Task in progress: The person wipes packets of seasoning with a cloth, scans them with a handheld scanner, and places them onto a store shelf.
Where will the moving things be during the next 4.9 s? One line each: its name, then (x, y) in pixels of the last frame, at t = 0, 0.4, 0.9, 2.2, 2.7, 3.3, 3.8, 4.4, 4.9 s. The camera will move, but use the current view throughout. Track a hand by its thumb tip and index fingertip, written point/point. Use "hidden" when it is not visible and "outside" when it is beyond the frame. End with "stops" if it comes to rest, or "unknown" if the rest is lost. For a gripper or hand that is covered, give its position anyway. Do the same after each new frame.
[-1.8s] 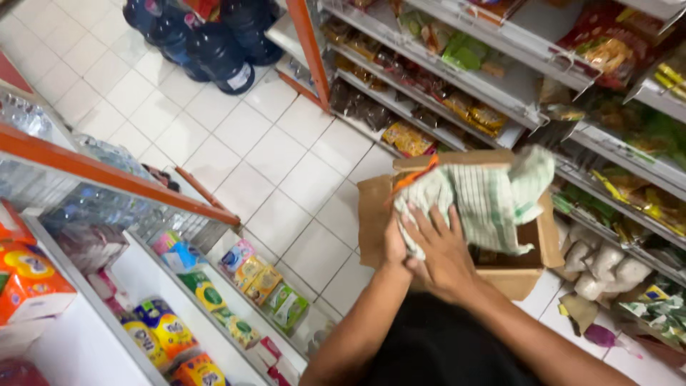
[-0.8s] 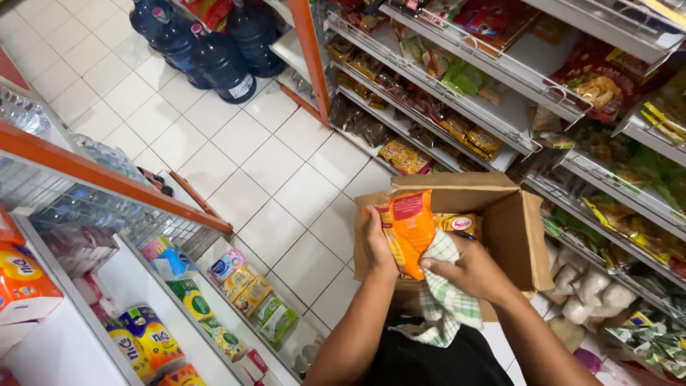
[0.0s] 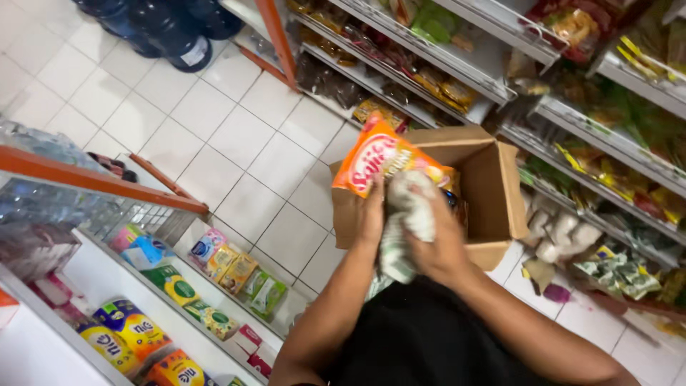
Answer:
white and green checked cloth: (405, 223) (429, 191) (419, 192) (363, 247) stops
orange Sajiku Serbaguna packet: (386, 163) (380, 171) (367, 190) (371, 212) (355, 199) (359, 176) (362, 179) (395, 171) (385, 167)
black handheld barcode scanner: hidden hidden hidden (448, 179) (448, 179) (449, 202) (450, 184) (436, 231) (432, 229)
left hand: (373, 179)/(385, 166) (381, 186)/(384, 166) (379, 206)/(373, 187) (349, 205)/(340, 204) (350, 198)/(350, 192) (338, 175)/(351, 170) (344, 179)/(358, 174) (376, 172)/(390, 159) (365, 170)/(378, 158)
right hand: (416, 224)/(426, 186) (424, 192)/(442, 153) (397, 167)/(407, 147) (386, 230)/(382, 209) (427, 208)/(424, 207) (438, 217)/(452, 222) (451, 200)/(465, 196) (433, 258)/(438, 237) (432, 258)/(437, 235)

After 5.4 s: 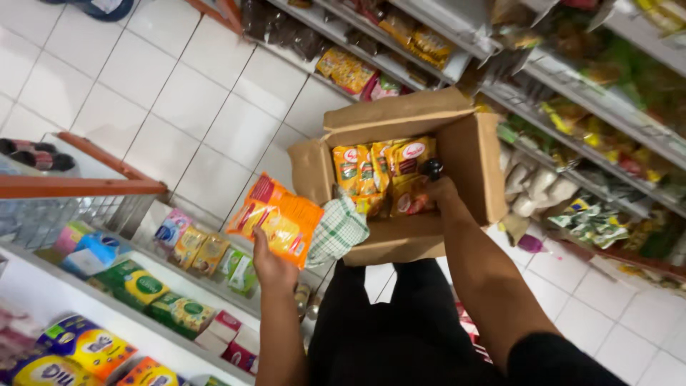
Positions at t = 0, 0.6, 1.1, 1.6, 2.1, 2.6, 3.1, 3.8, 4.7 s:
orange Sajiku Serbaguna packet: (277, 219) (307, 213) (514, 225) outside outside hidden hidden hidden hidden
black handheld barcode scanner: (432, 172) (425, 165) (425, 181) (424, 197) stops
left hand: (255, 226)/(267, 207) (283, 224)/(294, 208) (460, 205)/(455, 200) outside outside outside unknown
right hand: (424, 176)/(429, 178) (422, 169)/(430, 169) (522, 256)/(525, 244) outside outside outside unknown

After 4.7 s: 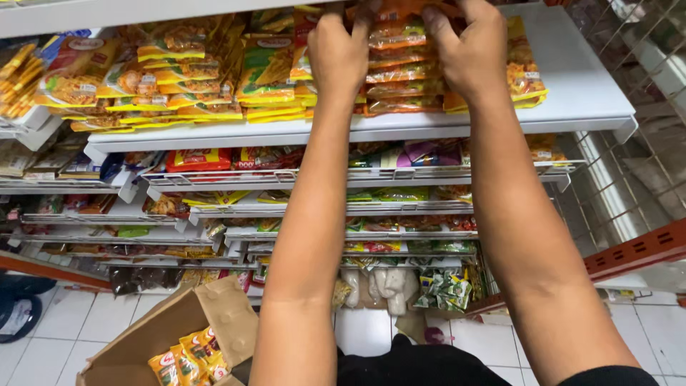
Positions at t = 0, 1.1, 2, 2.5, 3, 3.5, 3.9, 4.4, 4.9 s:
orange Sajiku Golden Crispy packet: hidden hidden hidden hidden hidden (210, 371) (210, 371) (210, 352) (135, 361)
left hand: (371, 3)/(355, 2) (304, 171)/(301, 157) (306, 260)/(311, 257) (165, 364)/(175, 355) outside outside outside outside (137, 367)/(154, 355)
right hand: (432, 14)/outside (473, 163)/(472, 155) (350, 274)/(346, 272) (219, 359)/(222, 358) outside outside (217, 357)/(220, 353) (221, 352)/(226, 347) (164, 354)/(168, 346)

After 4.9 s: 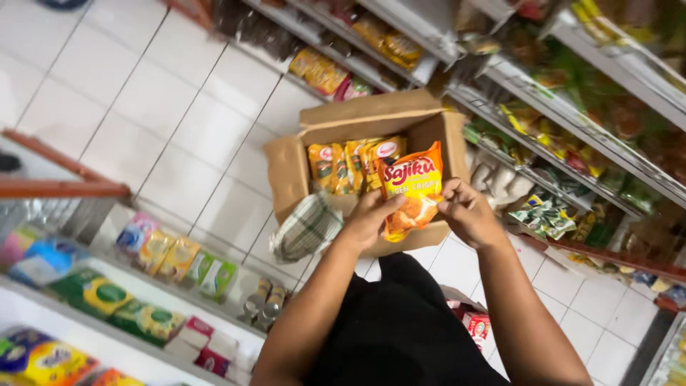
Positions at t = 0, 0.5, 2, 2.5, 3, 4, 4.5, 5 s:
white and green checked cloth: (305, 227) (305, 227) (448, 143) (449, 171) (457, 124) (358, 241) (324, 237) (354, 257)
orange Sajiku Golden Crispy packet: (412, 191) (421, 213) (448, 209) (403, 170) (446, 213) (305, 168) (250, 213) (347, 182)
left hand: (399, 196)/(406, 189) (414, 224)/(408, 199) (427, 213)/(431, 185) (392, 185)/(397, 161) (408, 172)/(429, 168) (265, 162)/(303, 138) (207, 214)/(233, 189) (341, 170)/(338, 180)
right hand: (443, 201)/(446, 192) (432, 221)/(423, 215) (461, 173)/(464, 149) (437, 217)/(464, 188) (507, 156)/(480, 140) (389, 235)/(371, 225) (333, 279)/(324, 261) (384, 261)/(384, 261)

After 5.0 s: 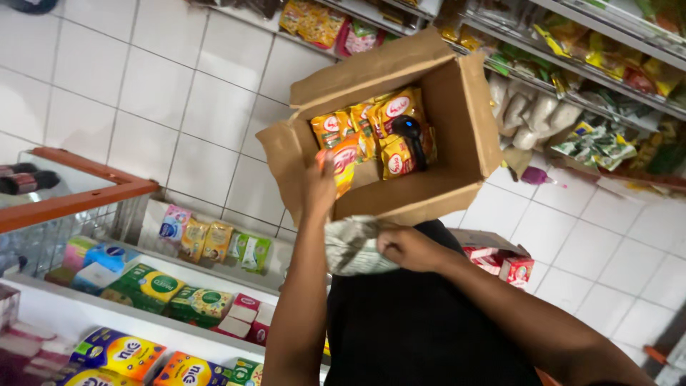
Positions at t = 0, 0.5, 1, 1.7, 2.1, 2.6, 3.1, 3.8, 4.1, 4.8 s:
white and green checked cloth: (357, 246) (464, 254) (488, 248) (491, 250) (473, 252) (443, 234) (676, 278) outside outside (601, 276)
orange Sajiku Golden Crispy packet: (341, 165) (350, 172) (330, 191) stops
yellow Sasa seasoning packet: (397, 158) (397, 158) (391, 161) (339, 149) (372, 195) (414, 249) (628, 223) outside outside (605, 251)
left hand: (330, 157)/(331, 164) (394, 155)/(381, 149) (385, 159)/(380, 155) (313, 140)/(314, 147) (297, 173)/(311, 158) (385, 180)/(399, 172) (541, 145)/(549, 136) outside outside (558, 224)/(605, 235)
right hand: (386, 251)/(386, 251) (486, 265)/(483, 264) (505, 253)/(502, 252) (507, 244)/(503, 245) (517, 256)/(516, 245) (480, 225)/(452, 200) (631, 290)/(655, 232) outside outside (596, 311)/(575, 295)

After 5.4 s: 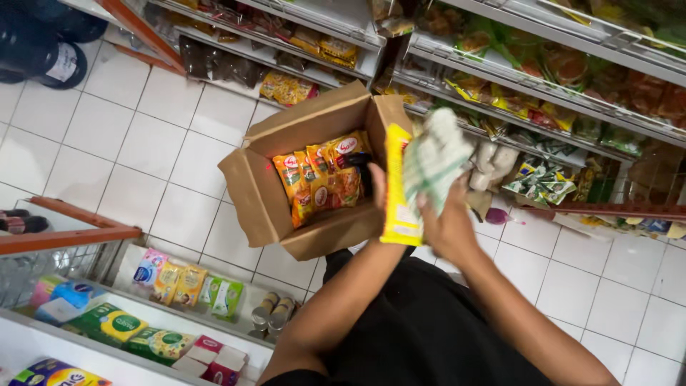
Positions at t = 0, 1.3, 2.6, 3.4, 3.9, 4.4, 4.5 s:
white and green checked cloth: (436, 161) outside (518, 146) (434, 133) (509, 137) (612, 158) (604, 175)
yellow Sasa seasoning packet: (401, 184) (599, 179) (511, 165) (374, 161) (422, 166) (491, 179) (472, 207)
left hand: (369, 164)/(420, 142) (598, 155)/(622, 152) (491, 173)/(510, 136) (386, 137)/(420, 112) (468, 153)/(487, 120) (547, 155)/(564, 124) (551, 166)/(569, 137)
right hand: (421, 193)/(434, 159) (613, 254)/(668, 192) (542, 132)/(507, 131) (426, 169)/(450, 119) (477, 176)/(517, 116) (552, 210)/(608, 152) (532, 235)/(570, 180)

